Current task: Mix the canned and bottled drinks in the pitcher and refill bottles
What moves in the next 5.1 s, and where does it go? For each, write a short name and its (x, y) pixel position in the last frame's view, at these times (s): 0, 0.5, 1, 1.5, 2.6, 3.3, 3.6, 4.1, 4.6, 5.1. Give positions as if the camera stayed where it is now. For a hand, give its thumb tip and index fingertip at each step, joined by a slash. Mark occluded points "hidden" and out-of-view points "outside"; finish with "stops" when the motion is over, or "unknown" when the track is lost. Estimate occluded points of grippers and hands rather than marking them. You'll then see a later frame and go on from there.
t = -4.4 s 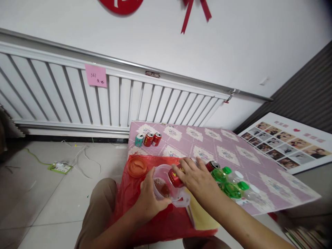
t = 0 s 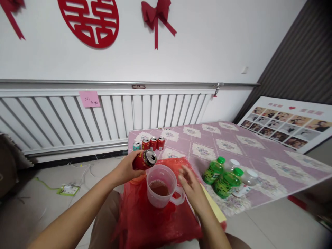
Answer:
red can with dark rim: (144, 160) (150, 164) (152, 166) (154, 166) (157, 158) (160, 158) (161, 161) (162, 170) (160, 175) (161, 179)
left hand: (143, 170)/(145, 152) (143, 172)/(153, 159) (144, 170)/(154, 161) (145, 169)/(157, 161) (147, 156)/(160, 152) (148, 153)/(162, 152) (151, 155)/(163, 156) (162, 169)/(168, 170) (158, 171)/(165, 170) (159, 176)/(165, 174)
right hand: (179, 174)/(180, 164) (175, 181)/(171, 176) stops

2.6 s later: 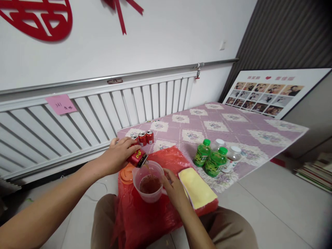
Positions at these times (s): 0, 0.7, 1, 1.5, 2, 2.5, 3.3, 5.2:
red can with dark rim: (136, 156) (139, 156) (141, 159) (144, 167) (144, 173) (145, 177) (140, 143) (155, 139)
left hand: (127, 156)/(141, 148) (128, 152)/(143, 148) (131, 154)/(145, 152) (145, 166)/(151, 165) (143, 168)/(149, 166) (144, 173)/(149, 170) (142, 150)/(141, 135) unknown
right hand: (161, 175)/(158, 170) (161, 174)/(158, 171) (161, 175)/(159, 171) (161, 174)/(159, 170) (161, 175)/(158, 170) (161, 175)/(158, 170) (158, 157)/(161, 145) (152, 144)/(155, 137)

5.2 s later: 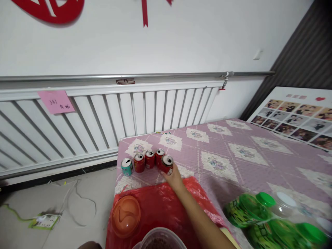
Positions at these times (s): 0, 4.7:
red can with dark rim: (166, 165) (140, 185)
green tea bottle: (283, 237) outside

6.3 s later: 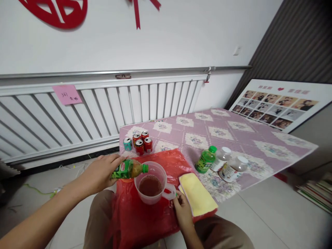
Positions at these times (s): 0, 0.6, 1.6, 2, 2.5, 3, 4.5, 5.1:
green tea bottle: (126, 169) (128, 166) (128, 165) (128, 164) (130, 163) (138, 157) (134, 169) (131, 172)
left hand: (115, 174)/(126, 160) (115, 169)/(129, 157) (116, 165)/(130, 156) (115, 165)/(131, 156) (123, 159)/(135, 156) (141, 157)/(148, 155) (123, 171)/(136, 158) (125, 180)/(130, 162)

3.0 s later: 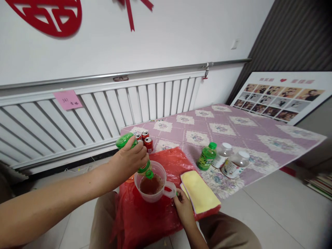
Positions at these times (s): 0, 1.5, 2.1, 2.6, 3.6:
green tea bottle: (136, 156) (132, 168) (126, 172) (125, 174) (126, 162)
left hand: (140, 156)/(146, 154) (123, 171)/(135, 158) (125, 180)/(130, 162) (126, 181)/(128, 164) (128, 169)/(126, 155)
right hand: (172, 192)/(172, 190) (191, 178)/(188, 177) (150, 168)/(142, 159) (142, 170)/(144, 167) (140, 158)/(141, 149)

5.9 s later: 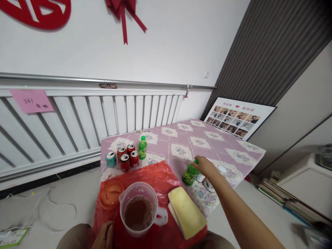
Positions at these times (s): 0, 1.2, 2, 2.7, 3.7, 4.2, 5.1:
green tea bottle: (191, 172) (115, 194) (116, 199) (110, 198) (111, 195) (113, 194) (119, 188)
left hand: (112, 224)/(114, 223) (108, 207)/(103, 185) (104, 217)/(109, 189) (95, 212)/(107, 185) (91, 206)/(111, 183) (91, 204)/(114, 181) (117, 185)/(129, 181)
right hand: (194, 162)/(195, 160) (125, 182)/(123, 174) (134, 188)/(133, 184) (158, 194)/(156, 183) (159, 204)/(157, 195) stops

